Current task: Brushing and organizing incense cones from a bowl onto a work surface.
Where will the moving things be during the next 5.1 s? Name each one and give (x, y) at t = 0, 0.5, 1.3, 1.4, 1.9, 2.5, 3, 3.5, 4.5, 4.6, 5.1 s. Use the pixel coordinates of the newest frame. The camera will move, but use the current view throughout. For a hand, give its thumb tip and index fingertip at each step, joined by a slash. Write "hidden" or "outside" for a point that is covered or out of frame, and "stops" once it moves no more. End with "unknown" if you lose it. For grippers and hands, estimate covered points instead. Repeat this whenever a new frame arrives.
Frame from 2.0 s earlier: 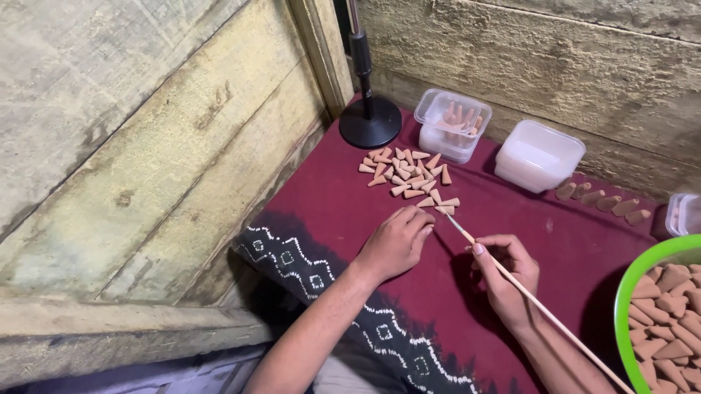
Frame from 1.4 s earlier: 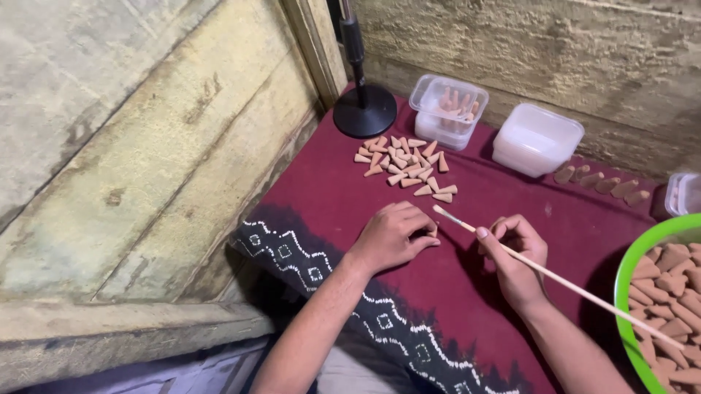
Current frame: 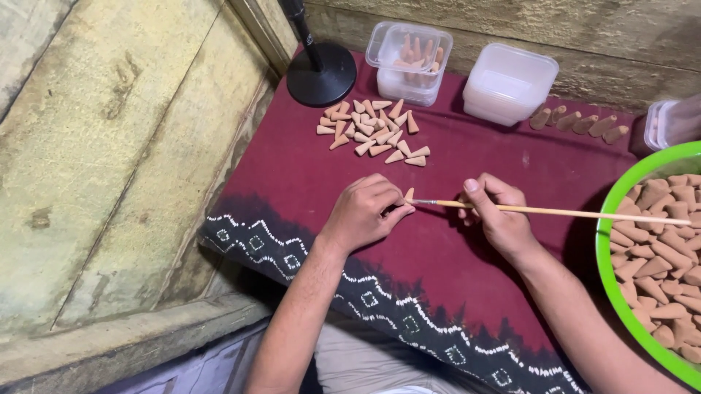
long wooden paintbrush: (550, 211) (545, 215) (534, 217) (533, 222) (533, 221) (523, 248) (533, 241) stops
tan incense cone: (409, 196) (406, 196) (399, 198) (398, 197) (398, 198) (394, 201) (394, 203) (397, 196) stops
left hand: (408, 208)/(399, 207) (406, 207)/(396, 206) (400, 207)/(386, 210) (399, 207)/(386, 211) (397, 208)/(384, 211) (399, 211)/(397, 198) (394, 206)/(394, 202) (397, 204)/(395, 202) (395, 201)/(394, 199) (396, 201)/(396, 200) (395, 204)/(389, 202)
right hand: (467, 179)/(464, 205) (463, 177)/(461, 202) (466, 181)/(464, 207) (461, 186)/(461, 214) (457, 184)/(454, 205) (438, 216)/(440, 209) (448, 201)/(449, 206) (446, 207)/(448, 213) (447, 203)/(448, 209) (444, 208)/(445, 215) (441, 210)/(444, 215)

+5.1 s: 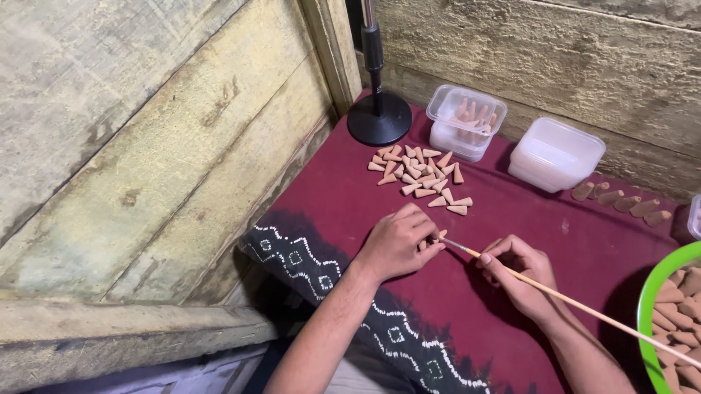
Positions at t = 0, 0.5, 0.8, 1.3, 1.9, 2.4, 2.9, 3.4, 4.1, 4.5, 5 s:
right hand: (482, 256)/(484, 262) (484, 254)/(486, 262) (483, 257)/(485, 264) (481, 257)/(483, 263) (485, 255)/(486, 261) (481, 255)/(483, 261) (484, 251)/(484, 256) (481, 255)/(482, 261) (494, 244)/(495, 263) (502, 237)/(499, 268) (498, 238)/(497, 268)

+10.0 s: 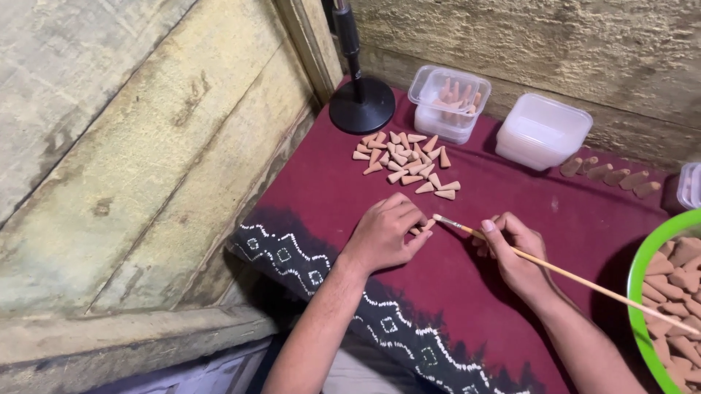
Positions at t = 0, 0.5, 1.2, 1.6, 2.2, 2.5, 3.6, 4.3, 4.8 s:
long wooden paintbrush: (568, 275) (557, 274) (551, 281) (554, 279) (552, 278) (551, 284) (587, 246) (589, 246) (577, 250)
tan incense cone: (428, 225) (429, 223) (429, 213) (415, 191) (409, 188) stops
tan incense cone: hidden hidden hidden hidden (401, 201) (433, 209) (442, 221) stops
left hand: (422, 231)/(422, 228) (421, 231)/(422, 228) (422, 219)/(426, 216) (420, 201)/(414, 197) (401, 210)/(405, 194) (427, 216)/(435, 212) (438, 231)/(435, 227) stops
right hand: (486, 219)/(490, 248) (475, 226)/(481, 253) (483, 220)/(485, 228) (481, 222)/(482, 228) (479, 224)/(478, 230) (482, 224)/(488, 224) (481, 222)/(487, 224) (477, 226)/(483, 228) (476, 226)/(480, 227)

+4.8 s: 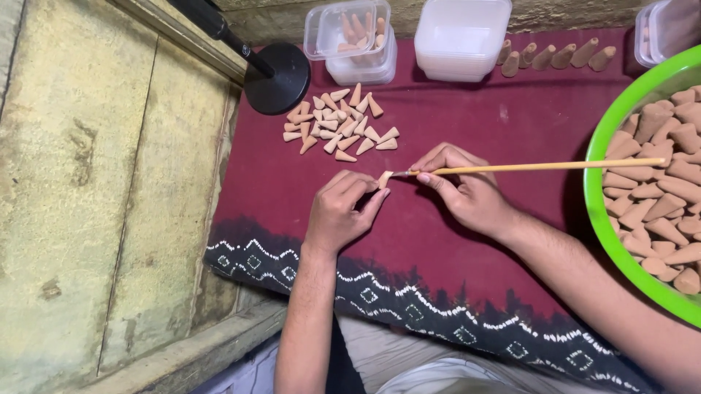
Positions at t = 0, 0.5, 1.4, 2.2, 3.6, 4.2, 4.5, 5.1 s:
long wooden paintbrush: (527, 167) (520, 176) (529, 181) (521, 191) (522, 181) (514, 189) (508, 183) (484, 216)
tan incense cone: (383, 180) (381, 179) (385, 182) (381, 179) (380, 178) (378, 178) (360, 165) (344, 154)
left hand: (383, 189)/(377, 192) (379, 188)/(376, 183) (382, 191)/(377, 188) (380, 188)/(372, 190) (375, 187)/(370, 189) (375, 187)/(370, 189) (357, 175)/(353, 175) (344, 165)/(338, 162)
right hand: (417, 176)/(422, 175) (417, 175)/(421, 173) (421, 171)/(423, 176) (413, 185)/(418, 190) (419, 171)/(420, 172) (417, 172)/(416, 171) (410, 184)/(407, 182) (408, 189)/(392, 176)

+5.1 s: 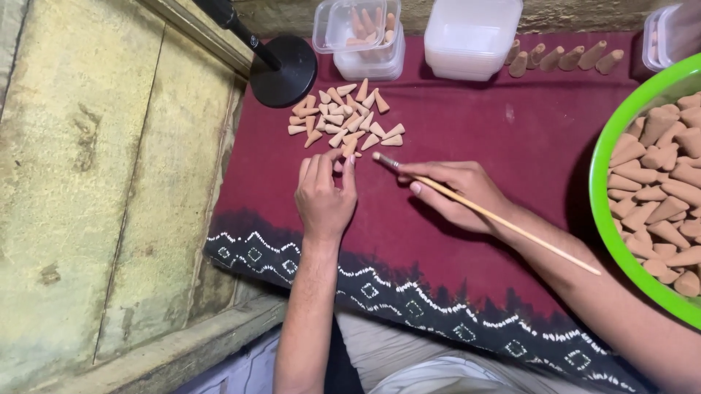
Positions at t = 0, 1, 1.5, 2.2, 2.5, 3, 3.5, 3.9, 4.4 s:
long wooden paintbrush: (486, 214) (467, 230) (481, 251) stops
tan incense cone: (349, 148) (371, 147) stops
left hand: (350, 159)/(343, 155) (351, 162)/(349, 163) (361, 166)/(362, 164) (410, 213)/(427, 195) stops
right hand: (413, 184)/(397, 171) (414, 191)/(401, 191) (475, 221)/(452, 201) outside outside outside outside outside (674, 282)/(687, 266)

